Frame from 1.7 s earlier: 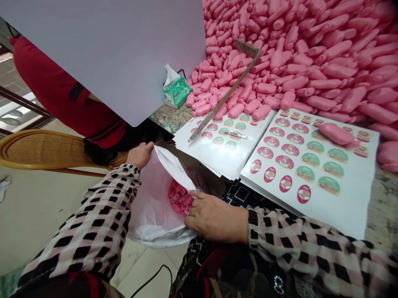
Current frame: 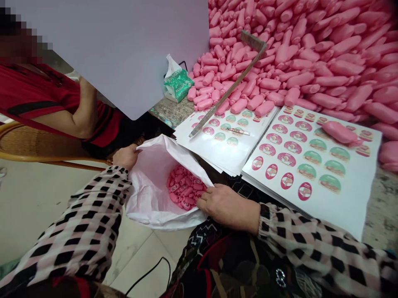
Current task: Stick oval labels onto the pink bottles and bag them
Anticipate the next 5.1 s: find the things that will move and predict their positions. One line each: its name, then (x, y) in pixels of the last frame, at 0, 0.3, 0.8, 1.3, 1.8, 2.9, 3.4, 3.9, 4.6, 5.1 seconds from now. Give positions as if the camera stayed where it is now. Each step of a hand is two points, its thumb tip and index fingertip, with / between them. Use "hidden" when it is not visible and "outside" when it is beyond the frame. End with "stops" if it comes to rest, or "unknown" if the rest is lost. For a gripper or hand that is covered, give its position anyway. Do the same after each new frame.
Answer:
white woven bag: (167, 184) (166, 184) (164, 184) (164, 185) (169, 182) (160, 180) (163, 179) (166, 176) (170, 170) (170, 170)
small metal blade tool: (238, 130) (238, 130) (238, 130) (238, 130) (238, 130) (238, 130) (234, 129) (244, 130) (322, 161) outside
pink plastic bottle: (340, 132) (340, 132) (340, 132) (340, 132) (340, 132) (340, 132) (340, 132) (340, 132) (340, 132) outside
left hand: (141, 149)/(137, 151) (148, 157)/(139, 142) (131, 189)/(130, 185) (132, 189)/(123, 177) (157, 153)/(153, 154) (190, 213)/(191, 217) (204, 207)/(197, 208) unknown
right hand: (204, 208)/(205, 209) (203, 208)/(201, 208) (205, 207)/(203, 208) (207, 202)/(206, 204) (199, 201)/(201, 203) (222, 204)/(206, 192) (241, 129)/(241, 133) (253, 134)/(247, 129) (337, 137)/(342, 132) outside

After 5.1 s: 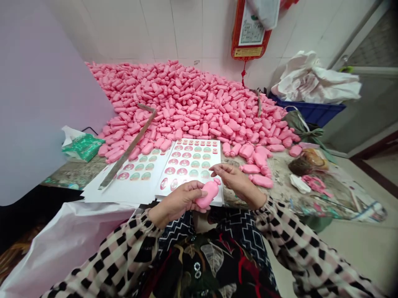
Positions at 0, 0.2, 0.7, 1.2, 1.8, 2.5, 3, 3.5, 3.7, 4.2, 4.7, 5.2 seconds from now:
small metal blade tool: (216, 170) (214, 180) (216, 169) (214, 169) (202, 180) (200, 182) stops
pink plastic bottle: (208, 194) (208, 200) (186, 192) (179, 168) (187, 186) (186, 188) stops
left hand: (207, 192)/(207, 191) (208, 199)/(207, 197) (196, 187)/(198, 187) (179, 156)/(188, 161) (190, 188)/(190, 186) (192, 191)/(189, 186) (192, 191)/(189, 188) (192, 191)/(190, 186) (192, 191)/(191, 185) stops
right hand: (214, 170)/(209, 172) (212, 180)/(209, 185) (216, 171)/(213, 171) (215, 169)/(214, 171) (202, 181)/(203, 182) (202, 182)/(203, 184) stops

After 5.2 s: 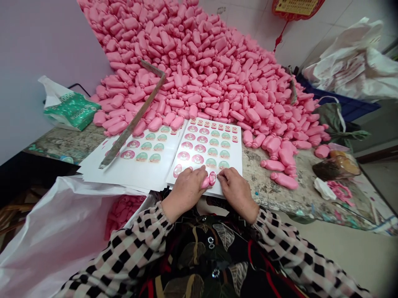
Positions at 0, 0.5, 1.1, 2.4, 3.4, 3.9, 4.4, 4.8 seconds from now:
small metal blade tool: (219, 175) (217, 176) hidden hidden (287, 177) (284, 185) (218, 172) (210, 173)
pink plastic bottle: (206, 182) (203, 192) (205, 199) (208, 183) (101, 204) hidden hidden hidden
pink plastic bottle: (285, 180) (285, 180) (285, 180) (285, 180) (281, 178) (273, 174) (178, 169) (199, 201)
pink oval label: (212, 178) (212, 177) (212, 178) (209, 183) (102, 209) hidden hidden hidden
left hand: (211, 185)/(208, 174) (202, 197)/(208, 193) (207, 198)/(219, 195) (199, 161)/(217, 172) (119, 214)/(118, 193) unknown
right hand: (220, 176)/(220, 179) (217, 177)/(221, 179) (216, 175)/(220, 180) (215, 181)/(218, 185) (280, 179)/(279, 174) (275, 185)/(273, 177) (218, 178)/(213, 174) (211, 174)/(211, 175)

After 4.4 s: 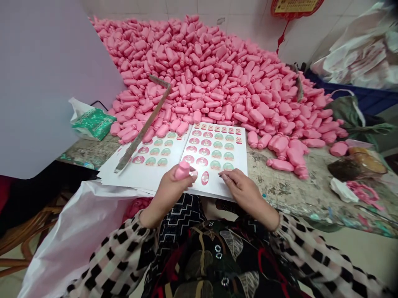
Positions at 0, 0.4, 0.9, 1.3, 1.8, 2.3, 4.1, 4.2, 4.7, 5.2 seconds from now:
small metal blade tool: (221, 174) (214, 175) (213, 176) (213, 180) hidden hidden hidden hidden (211, 172) (203, 173)
pink plastic bottle: (183, 171) (204, 203) (204, 204) (206, 204) (206, 204) (192, 195) hidden hidden hidden hidden
pink plastic bottle: (280, 165) (280, 165) (280, 165) (280, 165) (280, 165) (280, 165) (276, 160) (269, 161) (185, 192) (194, 197)
pink oval label: (205, 178) (205, 178) (205, 178) (205, 178) (206, 179) (222, 163) hidden hidden hidden hidden
left hand: (199, 177)/(198, 174) (197, 203)/(211, 188) (198, 203)/(211, 188) (199, 202)/(213, 185) (201, 202)/(214, 184) (201, 197)/(205, 183) (137, 201)/(136, 193) (164, 195)/(165, 186) (194, 181)/(193, 180) (197, 203)/(201, 188)
right hand: (221, 180)/(217, 176) (215, 176)/(216, 178) (215, 176)/(216, 179) (214, 179)/(214, 182) (209, 176)/(213, 180) (224, 165)/(228, 169) (277, 166)/(277, 158) (264, 164)/(268, 152) (212, 178)/(209, 174) (203, 173)/(205, 175)

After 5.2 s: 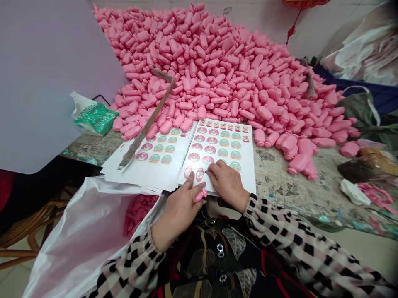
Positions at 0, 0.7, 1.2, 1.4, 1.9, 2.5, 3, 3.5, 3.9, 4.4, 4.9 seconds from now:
small metal blade tool: (208, 171) (206, 174) hidden hidden hidden hidden (240, 180) (296, 162) (239, 196) (207, 192) (198, 167)
pink plastic bottle: (200, 195) (199, 197) (201, 198) (201, 198) (193, 190) (202, 189) (166, 186) hidden hidden hidden hidden
pink plastic bottle: (300, 163) (300, 163) (300, 163) (300, 163) (300, 163) (300, 163) (300, 163) (300, 159) (232, 198) (197, 225) (181, 198)
pink oval label: (200, 174) (200, 174) (199, 175) (200, 170) (204, 178) (202, 189) (163, 188) hidden hidden hidden hidden
left hand: (203, 202)/(206, 186) (198, 201)/(206, 183) (197, 200)/(207, 182) (198, 200)/(206, 183) (186, 172)/(202, 175) (194, 170)/(210, 174) (177, 186)/(173, 177) (129, 196)/(123, 186) (208, 206)/(212, 183) (213, 223)/(216, 222) (185, 194)/(192, 177)
right hand: (209, 171)/(210, 173) (208, 175)/(209, 177) (204, 174)/(208, 176) (205, 168)/(209, 172) (213, 177)/(218, 180) (210, 189)/(213, 191) (238, 183)/(238, 180) (291, 160)/(304, 156) (239, 200)/(229, 185) (198, 193)/(195, 189) (199, 167)/(198, 166)

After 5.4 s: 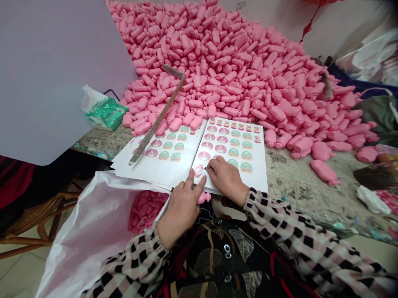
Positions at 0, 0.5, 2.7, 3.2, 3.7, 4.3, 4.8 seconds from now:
small metal blade tool: (207, 168) hidden (301, 165) (262, 166) (221, 168) (262, 164) (244, 207)
pink plastic bottle: (324, 172) (324, 172) hidden (280, 170) (202, 192) (181, 179) (179, 177)
right hand: (209, 168)/(210, 170) (205, 169)/(208, 172) (303, 166)/(301, 163) (289, 172)/(282, 169) (223, 170)/(217, 171) (256, 165)/(257, 160) (246, 204)/(238, 191)

